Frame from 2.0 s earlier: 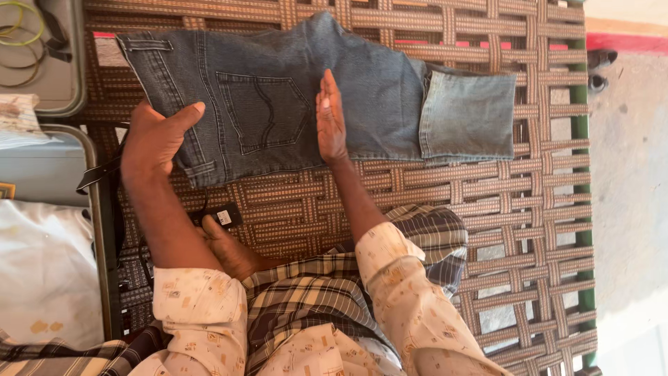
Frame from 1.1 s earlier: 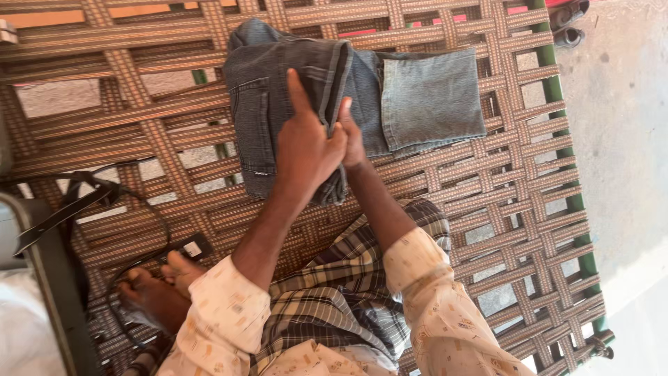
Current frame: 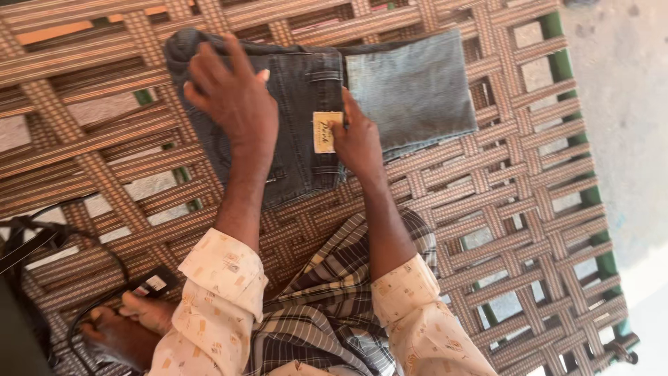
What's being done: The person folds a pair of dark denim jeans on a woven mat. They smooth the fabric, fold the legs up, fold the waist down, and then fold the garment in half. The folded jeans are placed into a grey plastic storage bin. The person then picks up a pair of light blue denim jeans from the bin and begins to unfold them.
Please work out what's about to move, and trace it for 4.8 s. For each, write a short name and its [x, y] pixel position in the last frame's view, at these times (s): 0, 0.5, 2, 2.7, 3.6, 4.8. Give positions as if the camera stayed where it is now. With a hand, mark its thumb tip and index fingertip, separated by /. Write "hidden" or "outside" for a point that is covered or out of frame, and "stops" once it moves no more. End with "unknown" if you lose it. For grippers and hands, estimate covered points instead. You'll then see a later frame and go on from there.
dark denim jeans: [313, 110] [315, 114] [323, 96] [312, 100] [326, 107] [317, 100]
left hand: [262, 68]/[226, 37] [221, 98]/[180, 96] [194, 47]/[177, 48] [233, 121]/[193, 111] [241, 78]/[212, 61] [265, 56]/[245, 38]
right hand: [332, 123]/[345, 86] [328, 120]/[346, 91] [251, 198]/[229, 196] [271, 132]/[291, 79] [265, 191]/[226, 153] [263, 214]/[231, 146]

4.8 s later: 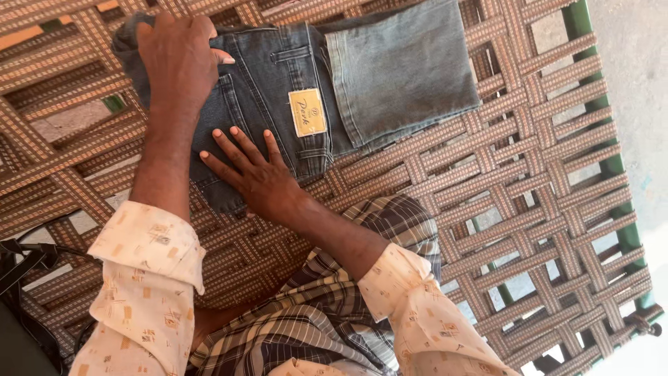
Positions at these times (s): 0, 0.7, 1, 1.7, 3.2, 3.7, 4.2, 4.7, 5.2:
dark denim jeans: [292, 94] [287, 100] [286, 103] [270, 102] [287, 97] [218, 124] [214, 118] [224, 121] [222, 121]
left hand: [230, 53]/[205, 35] [208, 126]/[154, 129] [212, 136]/[166, 140] [247, 132]/[231, 127] [258, 57]/[292, 66] [144, 120]/[160, 109] [170, 146]/[165, 158] [180, 154]/[173, 174] [185, 163]/[166, 173]
right hand: [248, 219]/[204, 155] [241, 223]/[216, 152] [247, 201]/[226, 154] [382, 101]/[414, 93] [417, 96]/[443, 78] [198, 193]/[189, 176] [198, 200]/[186, 186] [257, 117]/[271, 104] [290, 117]/[306, 105]

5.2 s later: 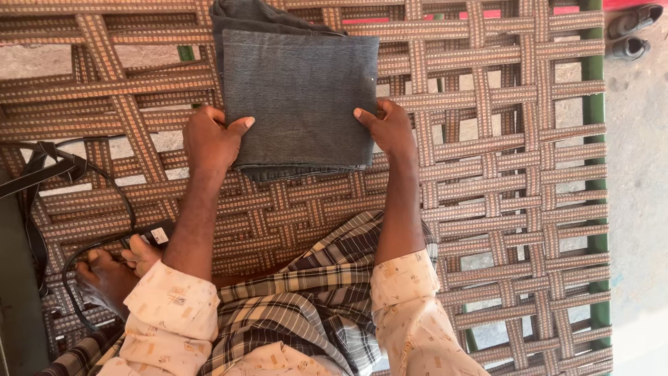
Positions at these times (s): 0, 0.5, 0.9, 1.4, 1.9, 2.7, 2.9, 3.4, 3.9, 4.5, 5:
dark denim jeans: [297, 96] [303, 95] [271, 106] [260, 115] [263, 118] [260, 118] [259, 117] [258, 121] [257, 118] [250, 114] [253, 112]
left hand: [250, 122]/[227, 125] [259, 109]/[245, 98] [225, 118]/[210, 101] [261, 117]/[220, 81] [325, 148]/[306, 113] [325, 145]/[305, 112] [324, 145]/[306, 112] [323, 144]/[304, 110] [322, 145]/[302, 111] [291, 120]/[278, 89] [278, 108]/[255, 70]
right hand: [356, 114]/[370, 109] [349, 116]/[369, 101] [337, 141]/[348, 133] [342, 114]/[346, 104] [340, 112]/[342, 114] [400, 134]/[397, 138] [400, 137]/[397, 141] [403, 141]/[401, 140] [383, 130]/[385, 137] [275, 118]/[304, 71] [268, 114]/[299, 69]

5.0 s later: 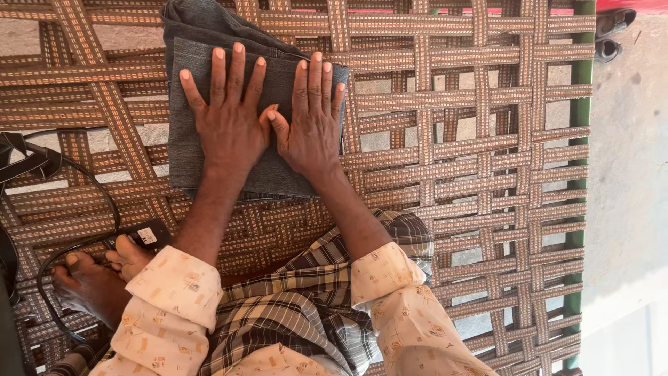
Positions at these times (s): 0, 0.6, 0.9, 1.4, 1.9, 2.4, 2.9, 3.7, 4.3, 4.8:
dark denim jeans: [255, 107] [264, 104] [265, 106] [268, 113] [267, 117] [264, 118] [266, 113] [270, 102] [271, 97] [271, 103]
left hand: [278, 103]/[257, 62] [280, 98]/[261, 58] [274, 99]/[244, 42] [267, 83]/[235, 29] [273, 108]/[239, 63] [271, 136]/[253, 98] [258, 143]/[233, 103] [270, 93]/[248, 44] [266, 78]/[249, 42] [266, 78]/[247, 38]
right hand: [272, 110]/[306, 64] [280, 101]/[314, 59] [287, 96]/[325, 56] [299, 96]/[332, 62] [295, 107]/[333, 72] [274, 153]/[299, 115] [272, 151]/[294, 115] [268, 107]/[279, 66] [273, 98]/[279, 57] [275, 96]/[287, 53]

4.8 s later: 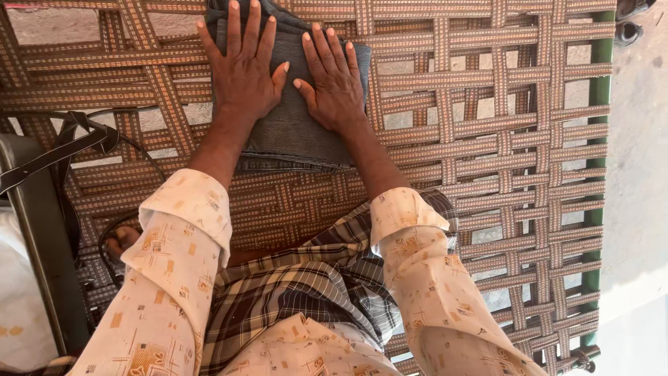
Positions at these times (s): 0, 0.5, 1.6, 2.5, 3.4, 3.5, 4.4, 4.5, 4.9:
dark denim jeans: [289, 88] [290, 86] [283, 95] [285, 91] [284, 87] [282, 89] [278, 96] [280, 98] [290, 92]
left hand: [284, 63]/[267, 21] [278, 69]/[254, 27] [285, 103]/[265, 63] [285, 101]/[264, 60] [284, 99]/[263, 57] [285, 99]/[262, 57] [259, 108]/[213, 76] [251, 111]/[209, 81] [226, 112]/[202, 85]
right hand: [294, 80]/[306, 36] [310, 82]/[338, 41] [309, 91]/[341, 51] [315, 87]/[346, 51] [315, 83]/[347, 47] [313, 83]/[345, 47] [283, 74]/[311, 25] [279, 61]/[305, 9] [220, 80]/[226, 29]

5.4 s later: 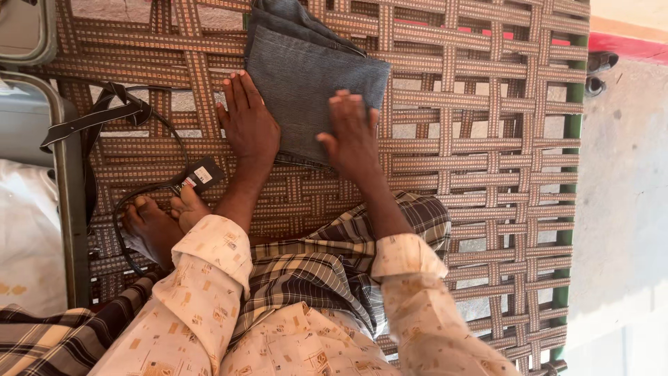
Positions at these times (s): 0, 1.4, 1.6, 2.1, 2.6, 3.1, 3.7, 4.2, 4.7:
dark denim jeans: [313, 89] [329, 102] [327, 74] [224, 82] [47, 62] outside outside outside outside
left hand: [260, 105]/[241, 73] [308, 105]/[287, 85] [317, 145]/[328, 81] [246, 72]/outside unknown
right hand: [319, 135]/[336, 97] [313, 155]/[324, 116] [329, 129]/[340, 97] [332, 84]/[338, 39] [282, 67]/[245, 29] [104, 0]/outside [55, 50]/outside outside outside

